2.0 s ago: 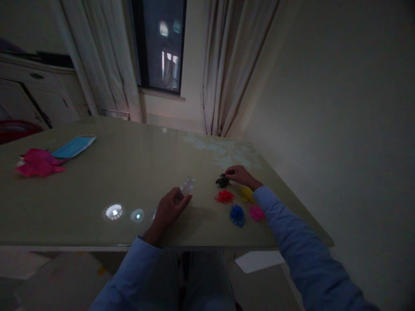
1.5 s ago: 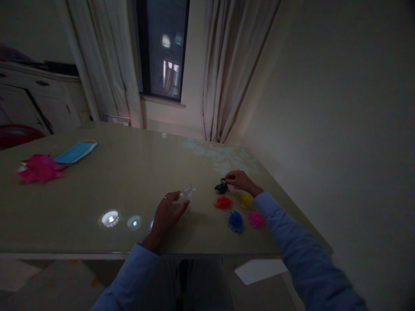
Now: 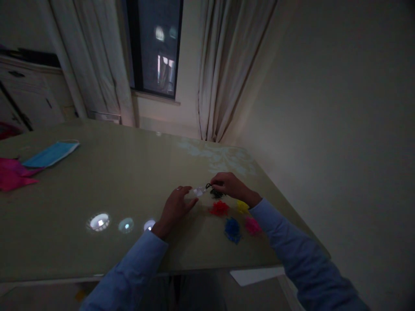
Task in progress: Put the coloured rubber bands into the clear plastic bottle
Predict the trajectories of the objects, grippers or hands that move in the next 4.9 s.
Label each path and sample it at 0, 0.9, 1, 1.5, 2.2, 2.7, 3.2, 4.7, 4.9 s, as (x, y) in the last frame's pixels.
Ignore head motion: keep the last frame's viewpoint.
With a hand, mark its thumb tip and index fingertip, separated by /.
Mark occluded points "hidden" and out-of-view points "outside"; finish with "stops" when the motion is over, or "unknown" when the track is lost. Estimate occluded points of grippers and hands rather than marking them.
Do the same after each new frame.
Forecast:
small bunch of black rubber bands: (208, 186) (204, 187) (203, 188) (204, 187) (207, 187) (207, 186) (205, 185) (198, 195) (196, 196)
left hand: (195, 198)/(192, 189) (197, 199)/(194, 190) (198, 200)/(194, 190) (198, 201)/(195, 191) (202, 202)/(199, 195) (202, 202)/(199, 195) (204, 201)/(199, 198) (203, 200)/(196, 201) (203, 200)/(196, 201)
right hand: (213, 187)/(210, 187) (209, 188)/(206, 189) (208, 187)/(206, 188) (208, 186)/(207, 184) (210, 187)/(208, 184) (211, 186)/(207, 183) (209, 183)/(207, 182) (206, 180)/(202, 180) (207, 180)/(203, 180)

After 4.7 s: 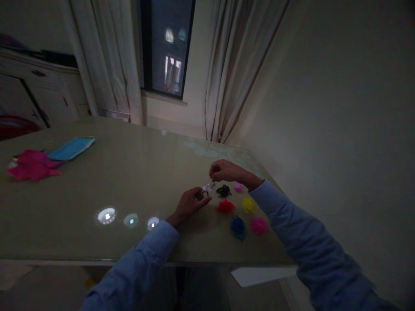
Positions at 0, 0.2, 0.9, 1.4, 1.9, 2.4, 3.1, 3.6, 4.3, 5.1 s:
clear plastic bottle: (204, 191) (204, 191) (205, 191) (203, 190) (208, 193) (242, 196) (273, 215) (268, 213) (259, 210) (253, 211)
left hand: (210, 197)/(204, 198) (211, 197)/(204, 198) (212, 199)/(209, 190) (209, 191)/(206, 186) (213, 200)/(210, 192) (230, 209)/(227, 190) (222, 194)/(221, 191) (220, 188)/(221, 189) (220, 195)/(223, 188) (216, 190)/(217, 192)
right hand: (215, 178)/(211, 178) (215, 178)/(211, 178) (230, 188)/(228, 189) (232, 189)/(228, 188) (220, 201)/(219, 186) (238, 200)/(239, 189) (271, 216)/(272, 205) (267, 214)/(267, 205) (257, 211)/(257, 200) (249, 214)/(251, 201)

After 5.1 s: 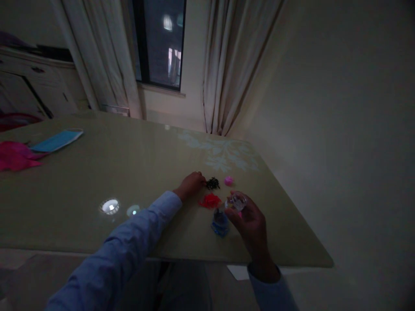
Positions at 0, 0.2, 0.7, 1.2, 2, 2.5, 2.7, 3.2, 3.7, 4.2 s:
clear plastic bottle: (231, 206) (227, 206) (223, 206) (202, 206) (164, 195) (166, 198) (166, 200) (165, 199) (169, 198) (162, 200)
black rubber band: hidden hidden (205, 180) (194, 178) (156, 186) (160, 192) hidden hidden hidden hidden
left hand: (204, 184)/(205, 186) (203, 182)/(204, 184) (203, 179)/(204, 182) (189, 178)/(190, 181) (143, 185)/(148, 189) (150, 195)/(154, 198) (153, 194)/(158, 199) (157, 191)/(162, 196) (161, 191)/(164, 185) (164, 217)/(166, 198)
right hand: (227, 209)/(231, 196) (222, 209)/(227, 195) (219, 208)/(223, 194) (197, 206)/(202, 193) (153, 199)/(158, 184) (153, 200)/(157, 187) (153, 201)/(157, 189) (154, 202)/(161, 191) (161, 202)/(168, 187) (153, 208)/(163, 188)

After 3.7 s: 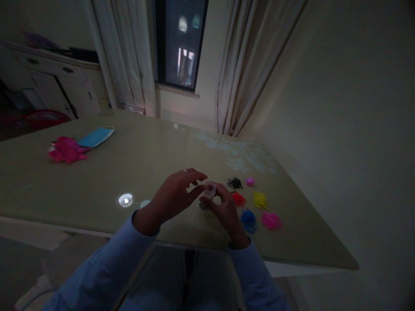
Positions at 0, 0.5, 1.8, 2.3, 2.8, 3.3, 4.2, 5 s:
clear plastic bottle: (207, 194) (201, 195) (190, 197) (190, 196) (190, 196) (190, 196) (195, 200) (196, 203)
red rubber band: hidden hidden hidden hidden (232, 190) (233, 188) (228, 190) (209, 192)
left hand: (206, 187)/(207, 182) (204, 211)/(202, 194) (193, 207)/(188, 196) (192, 207)/(187, 197) (192, 207)/(188, 197) (193, 207)/(188, 196) (194, 210)/(192, 197) (195, 212)/(194, 197)
right hand: (202, 197)/(205, 184) (198, 202)/(202, 184) (234, 192)/(234, 193) (233, 192)/(233, 194) (234, 190)/(234, 192) (234, 187)/(235, 188) (233, 186)/(231, 183) (212, 193)/(209, 183)

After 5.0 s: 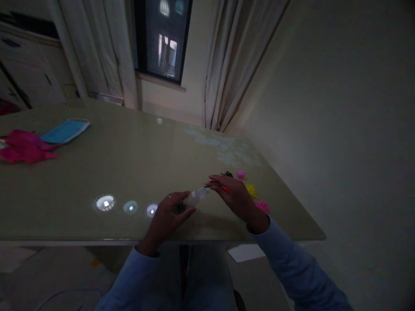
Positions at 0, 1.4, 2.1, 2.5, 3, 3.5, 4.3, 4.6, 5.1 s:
clear plastic bottle: (193, 199) (220, 199) (213, 209) stops
left hand: (193, 207)/(191, 193) (198, 175)/(196, 178) (219, 180)/(223, 173) (221, 180)/(226, 175) (217, 174)/(220, 176) (222, 182)/(220, 178) (222, 176)/(219, 176) (221, 174)/(219, 175) (218, 171)/(218, 173)
right hand: (210, 187)/(206, 178) (219, 205)/(217, 197) (214, 215)/(213, 209) stops

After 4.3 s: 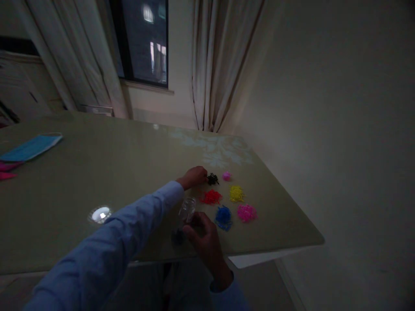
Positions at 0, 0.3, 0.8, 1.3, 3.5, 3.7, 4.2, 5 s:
clear plastic bottle: (185, 219) (185, 218) (185, 218) (188, 216) (171, 214) (171, 214) (167, 208) (158, 212)
black rubber band: hidden hidden (206, 176) (198, 171) hidden hidden hidden hidden
left hand: (206, 179)/(204, 179) (205, 177)/(204, 178) (201, 175)/(202, 176) (198, 175)/(195, 182) unknown
right hand: (184, 227)/(186, 221) (183, 227)/(186, 221) (184, 227)/(186, 220) (187, 224)/(189, 217) (172, 224)/(175, 213) (172, 224)/(176, 213) (167, 221)/(170, 207) (218, 183)/(217, 176)

